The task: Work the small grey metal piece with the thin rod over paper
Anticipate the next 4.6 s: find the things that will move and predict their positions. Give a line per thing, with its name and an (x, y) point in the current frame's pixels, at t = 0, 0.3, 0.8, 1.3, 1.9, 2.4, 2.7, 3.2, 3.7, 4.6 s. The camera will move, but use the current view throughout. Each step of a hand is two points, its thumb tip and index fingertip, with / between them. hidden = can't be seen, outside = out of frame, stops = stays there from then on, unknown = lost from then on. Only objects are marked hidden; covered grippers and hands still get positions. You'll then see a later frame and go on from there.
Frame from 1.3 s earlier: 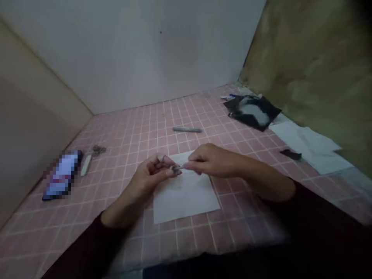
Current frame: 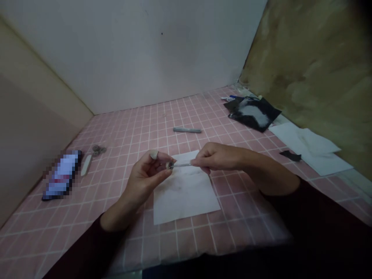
small grey metal ring: (170, 166) (171, 165) (175, 170) (174, 167) (177, 168) (176, 169) (177, 171) (172, 168) stops
thin metal file rod: (183, 164) (182, 164) (178, 169) (184, 166) (181, 166) (180, 168) (180, 169) (184, 165) (176, 169) (177, 167)
left hand: (173, 171)/(169, 162) (172, 170)/(168, 161) (173, 170)/(171, 164) (174, 170)/(170, 163) (177, 172)/(175, 165) (176, 172)/(176, 164) (177, 176)/(175, 167) (176, 175)/(172, 165) (176, 175)/(170, 166) (173, 172)/(173, 166)

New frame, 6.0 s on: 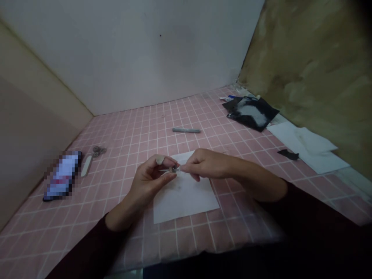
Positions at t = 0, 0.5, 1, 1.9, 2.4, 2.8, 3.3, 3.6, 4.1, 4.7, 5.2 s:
small grey metal ring: (173, 169) (164, 165) (162, 172) (165, 175) (172, 164) (171, 167) (166, 166) (166, 167) (169, 168) (172, 171) (175, 175)
thin metal file rod: (177, 169) (192, 144) (172, 145) (165, 159) (178, 149) (173, 153) (173, 147) (178, 155) (182, 166) (182, 168) (178, 172)
left hand: (176, 174)/(172, 167) (165, 170)/(161, 158) (159, 167)/(170, 165) (167, 165)/(172, 167) (174, 174)/(171, 159) (173, 172)/(174, 165) (167, 168)/(170, 165) (163, 168)/(169, 163) (168, 168)/(173, 168) (172, 172)/(175, 169) (176, 178)/(175, 170)
right hand: (183, 167)/(201, 178) (194, 147)/(200, 159) (175, 157)/(185, 163) (166, 176)/(171, 174) (171, 161)/(179, 164) (169, 166)/(177, 170) (177, 153)/(177, 163) (186, 156)/(189, 167) (189, 167)/(197, 178) (185, 170)/(194, 180) (186, 173)/(195, 183)

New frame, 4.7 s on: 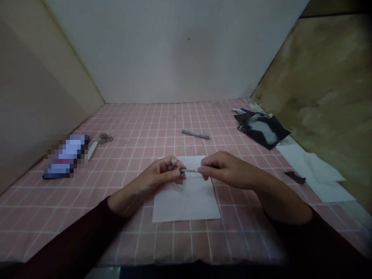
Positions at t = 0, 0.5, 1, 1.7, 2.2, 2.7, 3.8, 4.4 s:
thin metal file rod: (191, 170) (186, 174) (188, 172) (184, 170) (184, 166) (183, 168) (184, 169) (183, 172)
left hand: (182, 173)/(183, 171) (184, 179)/(183, 171) (183, 173)/(181, 167) (181, 170)/(180, 166) (178, 164)/(177, 173) (180, 168)/(179, 165) (181, 167)/(181, 168) (179, 173)/(179, 175)
right hand: (194, 174)/(201, 184) (194, 176)/(202, 188) (193, 173)/(205, 184) (190, 172)/(202, 183) (189, 168)/(197, 174) (187, 170)/(200, 180) (189, 170)/(193, 176) (186, 173)/(195, 179)

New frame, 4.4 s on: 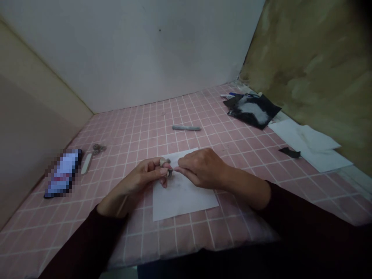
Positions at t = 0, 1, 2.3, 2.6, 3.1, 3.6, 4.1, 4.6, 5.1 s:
left hand: (169, 170)/(170, 172) (167, 166)/(168, 169) (169, 168)/(168, 164) (170, 166)/(168, 164) (170, 168)/(168, 162) (167, 166)/(167, 165) (166, 166)/(168, 170) (170, 168)/(169, 167) (172, 171)/(168, 164)

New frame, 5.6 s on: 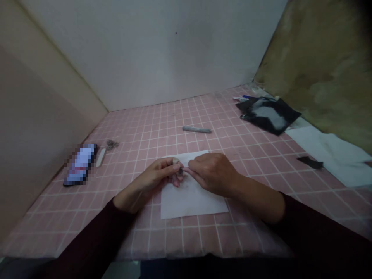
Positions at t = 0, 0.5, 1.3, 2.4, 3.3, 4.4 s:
small grey metal ring: (181, 168) (175, 167) (176, 168) (178, 162) (173, 158) (166, 154)
thin metal file rod: (185, 168) (182, 167) (182, 166) (184, 164) (188, 155) (184, 157)
left hand: (181, 166)/(183, 171) (178, 166)/(176, 170) (176, 165)/(176, 170) (181, 166)/(177, 158) (176, 164)/(168, 159) (165, 152)/(169, 150)
right hand: (185, 169)/(195, 175) (185, 167)/(199, 175) (184, 168)/(197, 176) (187, 164)/(202, 176) (189, 154)/(203, 168) (190, 158)/(206, 171)

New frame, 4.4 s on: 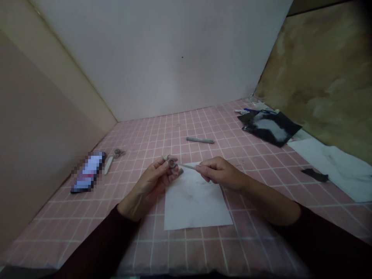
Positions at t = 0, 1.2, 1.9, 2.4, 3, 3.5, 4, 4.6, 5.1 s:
small grey metal ring: (172, 164) (183, 175) (186, 178) (183, 174) (184, 176) (186, 181) (184, 179) (185, 177) (187, 182)
thin metal file rod: (189, 167) (193, 174) (190, 178) (193, 173) (192, 175) (189, 181) (194, 177) (195, 176) (191, 181)
left hand: (171, 162)/(175, 160) (186, 181)/(185, 175) (187, 184)/(184, 175) (186, 179)/(185, 174) (185, 178)/(186, 180) (186, 181)/(188, 182) (185, 181)/(187, 179) (187, 184)/(184, 175) (186, 182)/(188, 180)
right hand: (194, 167)/(210, 181) (195, 177)/(208, 188) (196, 177)/(208, 189) (195, 176)/(209, 186) (195, 177)/(211, 186) (196, 179)/(212, 186) (198, 179)/(212, 188) (200, 178)/(213, 189) (196, 177)/(213, 184)

